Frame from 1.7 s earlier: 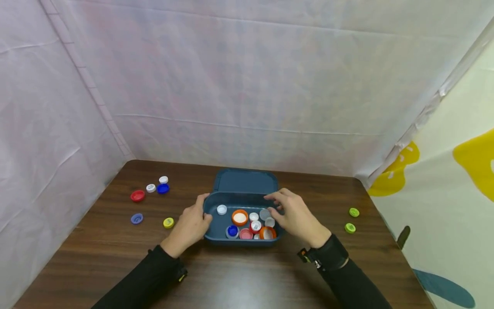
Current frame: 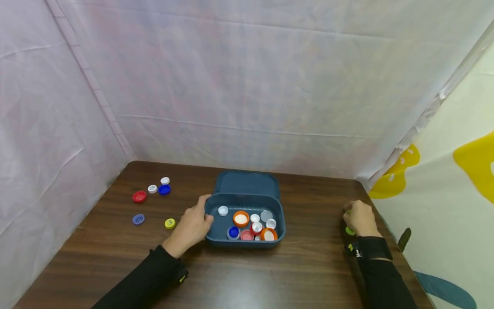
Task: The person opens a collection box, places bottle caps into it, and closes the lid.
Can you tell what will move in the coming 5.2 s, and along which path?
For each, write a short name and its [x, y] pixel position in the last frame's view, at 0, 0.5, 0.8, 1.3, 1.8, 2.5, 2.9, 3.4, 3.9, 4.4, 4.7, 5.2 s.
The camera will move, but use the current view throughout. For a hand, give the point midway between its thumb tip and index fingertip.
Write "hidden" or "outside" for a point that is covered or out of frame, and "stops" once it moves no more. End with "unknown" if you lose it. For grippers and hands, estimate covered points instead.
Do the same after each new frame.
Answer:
lime green bottle cap: [348, 211] [342, 208] [326, 206] [287, 201] [249, 221] [247, 235] stops
right hand: [343, 211] [336, 208] [319, 204] [280, 201] [244, 221] [253, 215] [270, 209] [298, 205] [319, 211] [336, 218] [338, 220] [337, 224]

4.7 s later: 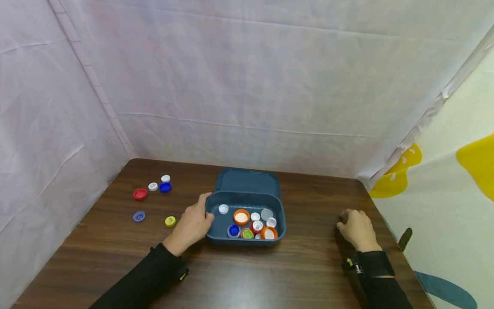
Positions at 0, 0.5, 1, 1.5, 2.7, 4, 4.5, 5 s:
lime green bottle cap: hidden hidden [329, 218] [285, 204] [263, 219] stops
left hand: [210, 203] [210, 203] [210, 203] [210, 203] [210, 203] [208, 201] [176, 189] [149, 187]
right hand: [338, 220] [338, 224] [320, 216] [277, 205] [265, 209] [276, 213] stops

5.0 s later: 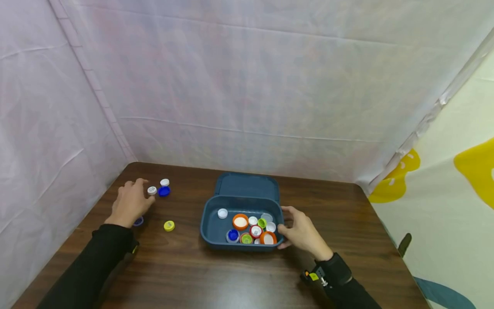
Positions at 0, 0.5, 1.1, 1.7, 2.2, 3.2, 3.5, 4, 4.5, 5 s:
red bottle cap: [141, 197] [144, 196] [164, 194] [208, 210] [220, 235] stops
dark blue bottle cap: [164, 191] [164, 191] [164, 191] [164, 191] [164, 191] [164, 191] [164, 191] [167, 191] [170, 195] [182, 192]
left hand: [148, 190] [142, 198] [166, 194] [212, 212] [220, 219] [174, 191] [167, 190] [167, 191] [170, 193] [185, 193]

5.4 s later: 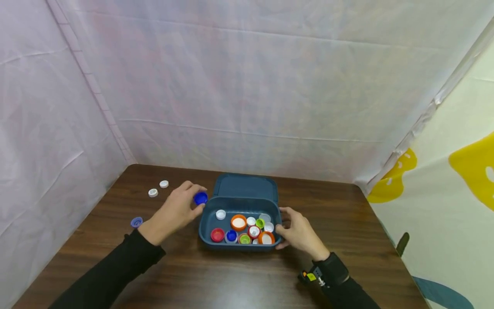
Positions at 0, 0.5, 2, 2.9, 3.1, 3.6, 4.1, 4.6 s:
dark blue bottle cap: [201, 198] [214, 218] [214, 231] stops
white printed bottle cap: [153, 192] [153, 192] hidden [155, 194] [154, 195] [157, 193] [179, 190] [203, 199]
left hand: [204, 199] [219, 220] [169, 188] [154, 195] [154, 196] [156, 193] [183, 192] [207, 201]

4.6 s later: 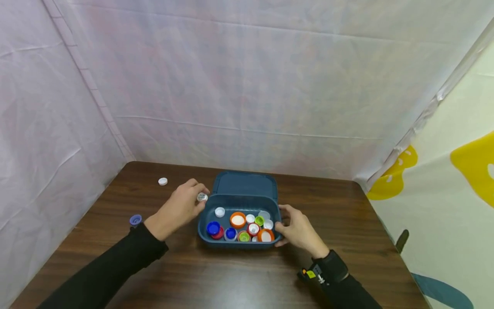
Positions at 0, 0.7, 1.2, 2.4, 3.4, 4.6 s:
white printed bottle cap: [202, 197] [211, 210] [215, 219] stops
left hand: [206, 199] [216, 214] [214, 209] [184, 187] [166, 183] [174, 187]

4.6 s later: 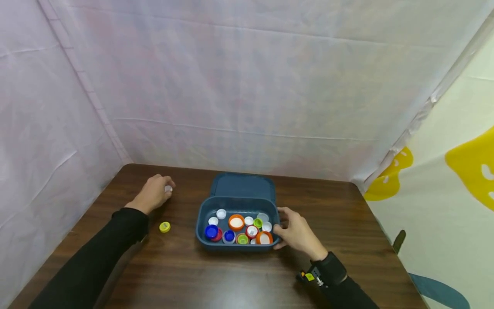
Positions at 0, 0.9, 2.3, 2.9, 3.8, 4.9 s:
white bottle cap: [168, 189] [211, 209] [223, 221] stops
left hand: [172, 190] [216, 213] [208, 212] [183, 207] [139, 214] [136, 217]

